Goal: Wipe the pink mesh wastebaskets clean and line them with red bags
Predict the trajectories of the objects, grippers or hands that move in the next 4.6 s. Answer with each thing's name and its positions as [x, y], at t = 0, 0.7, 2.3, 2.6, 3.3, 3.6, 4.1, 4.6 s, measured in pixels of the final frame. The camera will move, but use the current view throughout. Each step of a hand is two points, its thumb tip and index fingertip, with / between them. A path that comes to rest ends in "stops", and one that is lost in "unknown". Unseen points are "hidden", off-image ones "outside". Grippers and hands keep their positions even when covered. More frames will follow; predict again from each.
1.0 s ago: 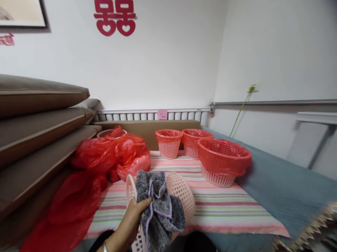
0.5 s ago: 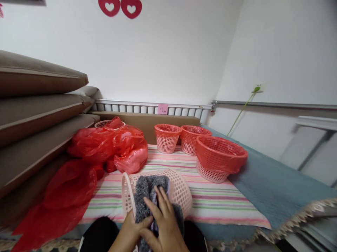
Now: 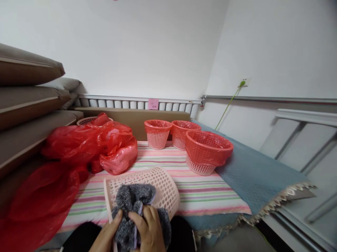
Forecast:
pink mesh wastebasket: [142, 203] [136, 209] [141, 206] [140, 206] [141, 211] [138, 217] [148, 208] [136, 216]
gray cloth with purple trim: [139, 213] [149, 211] [167, 197] [167, 198] [168, 200] [167, 199] [127, 212] [171, 198]
left hand: [120, 211]/[133, 206] [141, 250]/[145, 220] unknown
right hand: [129, 238]/[132, 213] [145, 200]/[145, 185] [172, 182]/[172, 174] [172, 182]/[172, 174] [171, 182]/[173, 174] [164, 180]/[172, 175] [124, 216]/[120, 199] [173, 185]/[173, 173]

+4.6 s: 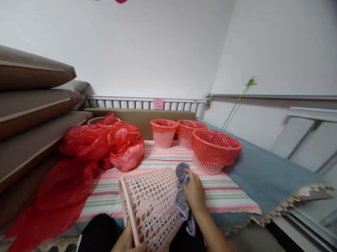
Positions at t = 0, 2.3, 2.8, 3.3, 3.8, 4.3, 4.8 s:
pink mesh wastebasket: [153, 209] hidden [158, 214] [151, 196] [145, 203] hidden hidden
gray cloth with purple trim: [183, 195] [182, 210] [178, 210] [138, 203] [174, 195] [132, 206] [173, 196]
right hand: [185, 182]/[184, 171] [183, 195]/[179, 180] [175, 198]/[172, 184] [141, 212]/[134, 192] [175, 179]/[175, 170] [137, 216]/[127, 195] [177, 179]/[177, 171]

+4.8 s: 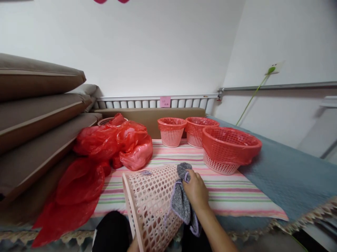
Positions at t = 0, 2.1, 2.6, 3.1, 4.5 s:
gray cloth with purple trim: [183, 196] [150, 227] [150, 211] [161, 223] [193, 211]
right hand: [187, 178]/[187, 170] outside/[137, 225] [153, 217]/[139, 189] [153, 248]/[148, 224] [191, 210]/[184, 193]

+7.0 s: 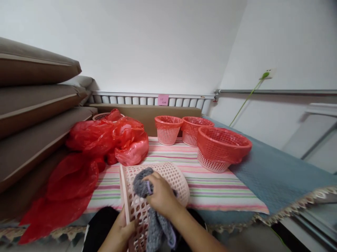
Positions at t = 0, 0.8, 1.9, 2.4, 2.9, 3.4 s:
gray cloth with purple trim: [154, 206] [193, 210] [180, 192] [135, 201] [175, 192] [171, 197]
left hand: [142, 214]/[142, 195] [147, 222]/[148, 200] unknown
right hand: [151, 196]/[141, 182] [197, 192]/[190, 181] [180, 175]/[173, 165] [125, 203]/[118, 188] [176, 171]/[171, 162] [165, 180]/[160, 170]

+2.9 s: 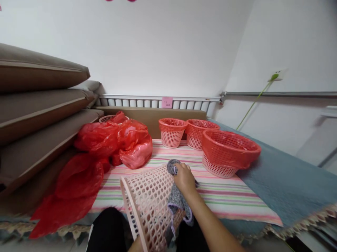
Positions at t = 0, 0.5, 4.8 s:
right hand: [179, 173]/[174, 165] [168, 182]/[163, 171] [178, 182]/[175, 174]

